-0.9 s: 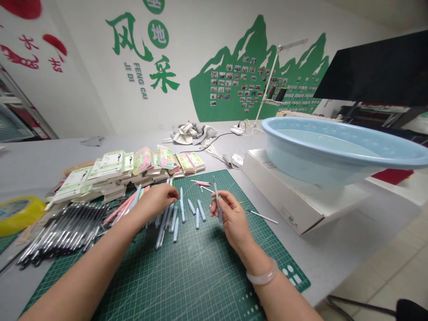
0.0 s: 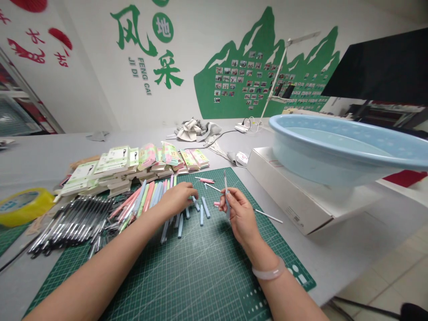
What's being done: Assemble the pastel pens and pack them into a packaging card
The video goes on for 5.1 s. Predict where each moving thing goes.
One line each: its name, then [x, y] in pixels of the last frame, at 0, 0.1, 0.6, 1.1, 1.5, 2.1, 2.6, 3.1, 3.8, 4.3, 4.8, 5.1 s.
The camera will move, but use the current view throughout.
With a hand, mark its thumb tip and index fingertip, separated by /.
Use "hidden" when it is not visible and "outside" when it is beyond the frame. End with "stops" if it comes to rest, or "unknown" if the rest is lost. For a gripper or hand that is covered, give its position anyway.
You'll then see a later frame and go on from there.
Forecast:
light blue pen barrel with refill: [227, 206] [227, 208] [226, 208] [223, 210] [222, 209] [222, 210] [222, 207] [218, 212] [215, 218] [216, 216] [216, 214] [213, 217]
light blue pen cap: [196, 203] [196, 205] [196, 182] [208, 167] [212, 168] [214, 175] [217, 187] [210, 191] stops
left hand: [190, 202]/[196, 201] [194, 203]/[199, 203] [199, 185]/[199, 184] [206, 158]/[208, 165] [211, 158]/[212, 164] [216, 171]/[214, 178] [220, 184]/[220, 189] [212, 187]/[214, 192] [209, 190]/[212, 196] [213, 192]/[210, 185] [212, 192]/[215, 189] [212, 194]/[217, 192]
right hand: [229, 193]/[224, 192] [228, 193]/[224, 193] [229, 192]/[223, 193] [223, 196]/[215, 195] [222, 198]/[214, 197] [221, 197]/[213, 197] [216, 203]/[222, 203] [213, 206]/[214, 206] [215, 202]/[205, 212] [211, 209]/[213, 206] [215, 204]/[213, 206] [215, 203]/[207, 211]

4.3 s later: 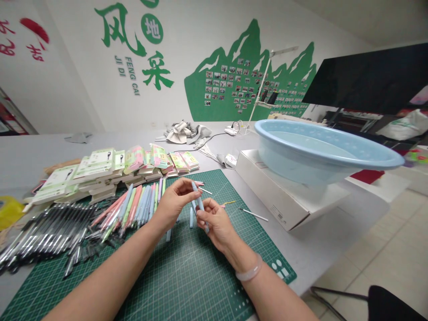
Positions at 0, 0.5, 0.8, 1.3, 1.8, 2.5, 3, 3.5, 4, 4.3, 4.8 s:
light blue pen barrel with refill: [204, 218] [204, 215] [202, 218] [200, 220] [201, 218] [201, 219] [203, 217] [217, 210] [217, 207] stops
light blue pen cap: [197, 193] [197, 194] [198, 196] [198, 196] [196, 192] [194, 183] [191, 167] [181, 202] [180, 204] [180, 205] [180, 208]
left hand: [201, 193]/[198, 188] [200, 194]/[203, 191] [200, 196]/[205, 194] [199, 198]/[205, 196] [197, 195]/[204, 192] [199, 186]/[200, 184] [193, 166]/[194, 165] [184, 205]/[181, 199] [188, 200]/[193, 200] [182, 192]/[188, 193] [178, 203]/[183, 204]
right hand: [200, 210]/[202, 208] [203, 205]/[202, 208] [203, 204]/[196, 213] [201, 207]/[195, 212] [199, 208]/[196, 206] [199, 210]/[195, 203] [200, 210]/[196, 205] [216, 197]/[213, 192] stops

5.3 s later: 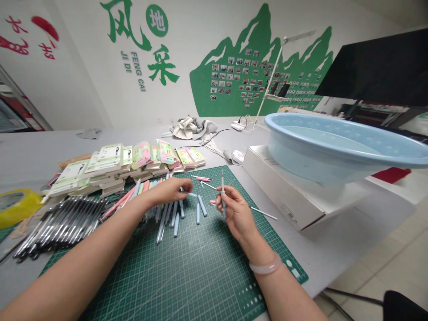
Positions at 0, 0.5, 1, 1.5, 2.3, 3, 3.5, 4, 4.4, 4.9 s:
light blue pen barrel with refill: [223, 203] [218, 208] [218, 209] [215, 211] [208, 214] [209, 211] [209, 211] [210, 214] stops
light blue pen cap: [189, 193] [189, 212] [194, 214] stops
light blue pen front section: hidden hidden hidden [170, 204] [187, 180] [198, 192] [198, 192] [200, 194] stops
left hand: [188, 196]/[191, 195] [192, 204]/[189, 207] [180, 217]/[177, 215] [177, 208]/[172, 213] [185, 176]/[185, 177] [202, 194]/[200, 191] [201, 196]/[200, 192] [202, 198]/[202, 194] [200, 198]/[202, 194] [199, 199]/[201, 194]
right hand: [223, 195]/[219, 190] [215, 200]/[212, 194] [219, 196]/[216, 192] [213, 202]/[208, 198] [205, 208]/[199, 205] [204, 207]/[207, 205] [202, 210]/[208, 208] [204, 209]/[205, 208] stops

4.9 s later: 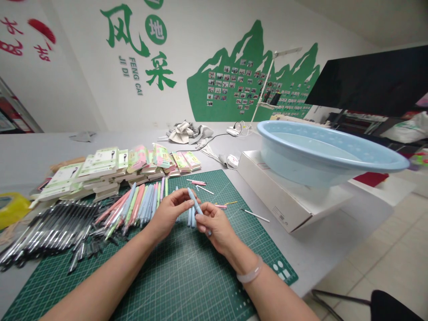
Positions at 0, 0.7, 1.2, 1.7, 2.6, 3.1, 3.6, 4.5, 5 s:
light blue pen barrel with refill: [203, 218] [204, 219] [202, 222] [201, 221] [202, 223] [198, 207] [194, 206] [188, 216] [185, 222]
light blue pen front section: [193, 199] [192, 199] [193, 199] [193, 199] [191, 199] [186, 197] [181, 193] stops
left hand: [194, 202]/[196, 197] [194, 202]/[196, 197] [194, 202]/[196, 199] [196, 200]/[197, 199] [193, 199]/[196, 197] [180, 190]/[183, 188] [179, 190]/[181, 189] [180, 192]/[182, 189] [183, 193]/[185, 195]
right hand: [198, 213]/[198, 213] [200, 208]/[197, 212] [198, 211]/[195, 215] [197, 212]/[196, 216] [197, 211]/[193, 216] [211, 202]/[197, 199] [202, 216]/[195, 205] [194, 219]/[186, 221] [189, 226]/[182, 228]

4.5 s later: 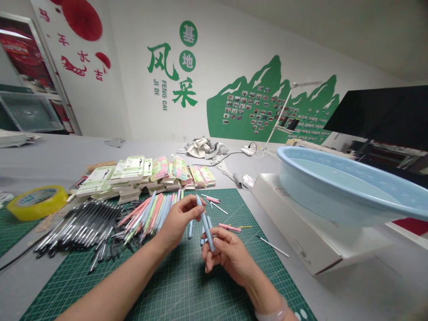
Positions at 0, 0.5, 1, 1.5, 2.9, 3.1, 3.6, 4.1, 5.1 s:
light blue pen barrel with refill: [208, 234] [205, 240] [156, 205] hidden hidden hidden hidden hidden hidden
light blue pen cap: [204, 233] [204, 233] [204, 233] [204, 233] [204, 233] [204, 233] [204, 233] [207, 229] [213, 230]
short light blue pen tube: [208, 234] [208, 234] [208, 234] [208, 234] [208, 234] [208, 234] [208, 234] [210, 227] [216, 229]
short light blue pen tube: [209, 222] [209, 222] [209, 222] [209, 222] [209, 222] [209, 222] [209, 222] [213, 229] [229, 218]
light blue pen with clear end: hidden hidden [170, 239] [170, 239] [170, 239] [170, 239] [170, 239] [170, 239] [180, 223]
light blue pen barrel: hidden hidden [181, 234] [181, 234] [181, 234] [181, 234] [181, 234] [181, 234] [190, 229]
left hand: [203, 208]/[205, 205] [206, 210]/[207, 212] [166, 200]/[157, 205] [157, 209]/[157, 207] [227, 279]/[230, 247] [224, 277]/[228, 246] [215, 278]/[222, 244] [217, 278]/[218, 241] [194, 271]/[196, 244]
right hand: [214, 239]/[205, 239] [209, 245]/[201, 246] [218, 230]/[214, 231] [222, 228]/[219, 228] [253, 225]/[250, 225] [230, 216]/[229, 215] [203, 209]/[203, 197] [211, 211]/[209, 202] [215, 217]/[213, 201]

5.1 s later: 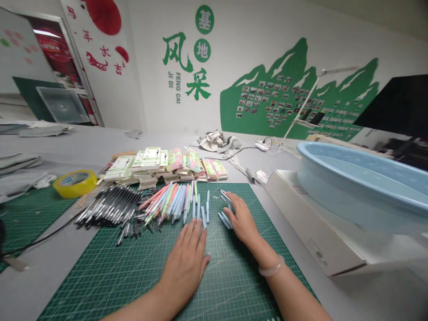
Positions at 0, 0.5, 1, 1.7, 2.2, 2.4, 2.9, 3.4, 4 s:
pink pen barrel pieces: hidden [242, 226] hidden hidden [246, 214] [246, 216] [248, 219] [249, 225] hidden
pink pen tip section: [228, 192] [228, 192] [236, 200] [241, 202] [244, 203] [245, 204] [245, 204] [245, 204] hidden
pink and green packaging card: [175, 160] [175, 160] [175, 160] [175, 160] [175, 160] [174, 156] [176, 157] [210, 204] [230, 210]
light blue pen: [199, 208] [198, 210] [198, 210] [198, 210] [198, 210] [198, 210] [198, 210] [198, 210] [202, 216]
left hand: [208, 255]/[210, 231] [228, 243]/[224, 218] [250, 226]/[232, 197] [249, 202]/[247, 197] [221, 190]/[227, 181] [180, 165]/[180, 155] [174, 151]/[173, 152] [189, 184]/[194, 196] [203, 214]/[213, 214]
right hand: [227, 208]/[226, 193] [243, 204]/[239, 193] [242, 198]/[234, 197] [256, 200]/[247, 198] [250, 201]/[244, 201] [249, 200]/[244, 201] [228, 197]/[238, 179] [198, 216]/[211, 190] [218, 210]/[234, 191]

